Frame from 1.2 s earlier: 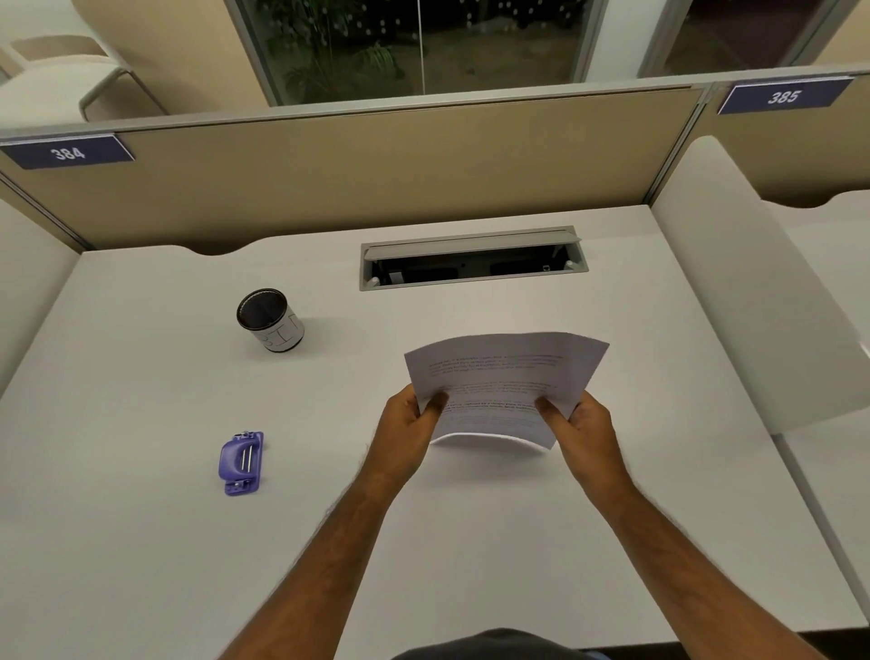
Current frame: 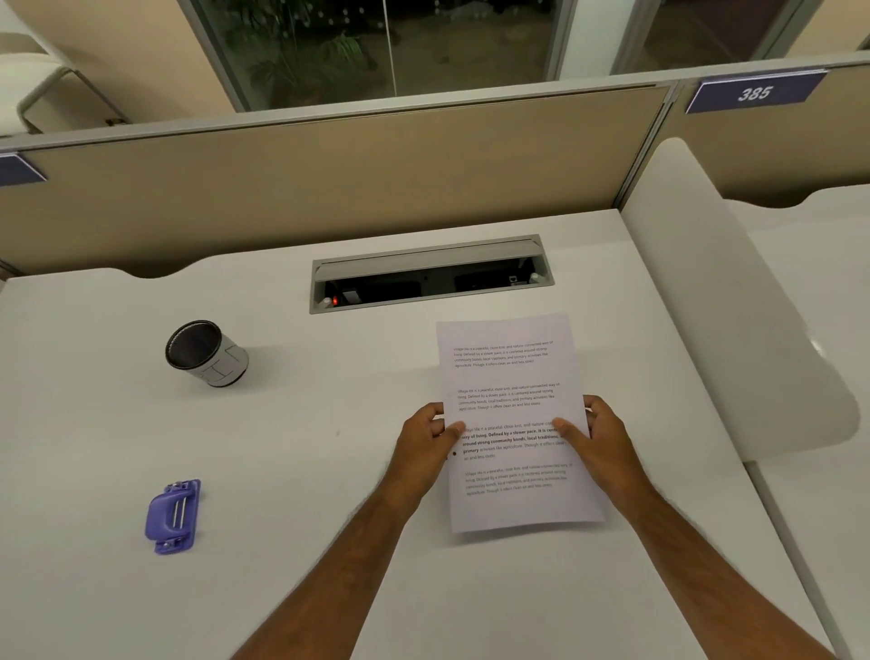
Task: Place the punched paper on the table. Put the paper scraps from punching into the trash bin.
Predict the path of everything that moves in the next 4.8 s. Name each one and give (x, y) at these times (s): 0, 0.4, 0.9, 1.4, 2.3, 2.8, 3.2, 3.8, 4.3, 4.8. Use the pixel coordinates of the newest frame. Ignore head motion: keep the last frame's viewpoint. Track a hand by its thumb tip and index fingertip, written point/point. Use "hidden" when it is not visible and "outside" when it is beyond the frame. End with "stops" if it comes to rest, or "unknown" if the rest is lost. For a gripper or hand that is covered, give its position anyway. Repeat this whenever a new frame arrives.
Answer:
punched printed paper sheets: (517, 422) (541, 398) (553, 373) (551, 363) (547, 355) stops
left hand: (461, 422)/(459, 408) (488, 395)/(484, 384) (500, 367)/(496, 358) (490, 363)/(494, 345) (450, 392)/(443, 373) (369, 452)/(363, 430) (309, 483)/(319, 464) (342, 494)/(338, 482) (340, 488)/(331, 487) (334, 484)/(334, 490)
right hand: (554, 419)/(567, 405) (582, 387)/(589, 375) (597, 365)/(601, 343) (595, 352)/(597, 331) (568, 384)/(570, 357) (503, 412)/(500, 386) (461, 433)/(454, 415) (411, 450)/(402, 445) (408, 446)/(401, 443) (397, 441)/(389, 439)

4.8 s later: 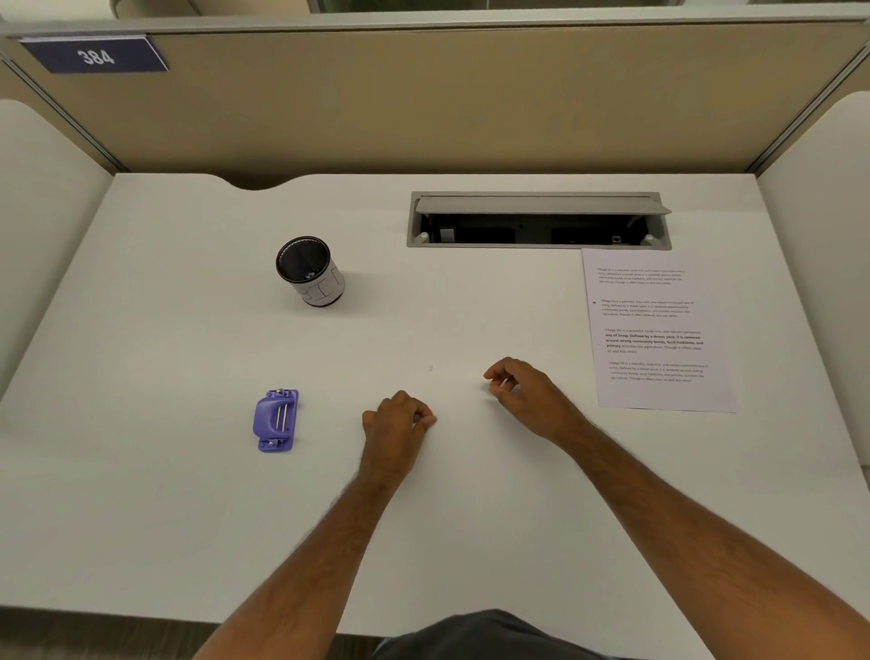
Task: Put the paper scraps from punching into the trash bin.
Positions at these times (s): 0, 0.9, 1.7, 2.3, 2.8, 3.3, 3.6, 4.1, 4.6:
tiny white paper scrap: (432, 420) (386, 398) (375, 399) (353, 350) (291, 263) (284, 239) stops
tiny white paper scrap: (487, 385) (428, 367) (420, 369) (361, 317) (290, 246) (278, 232) stops
left hand: (427, 415)/(428, 421) (379, 400)/(380, 402) (367, 401)/(369, 402) (346, 352)/(347, 347) (291, 269)/(285, 264) (281, 239)/(277, 237) stops
right hand: (497, 385)/(489, 382) (432, 376)/(436, 365) (431, 370)/(433, 374) (373, 321)/(376, 317) (313, 258)/(305, 250) (296, 240)/(291, 236) (289, 241)/(293, 234) (294, 236)/(295, 229) (298, 236)/(295, 232)

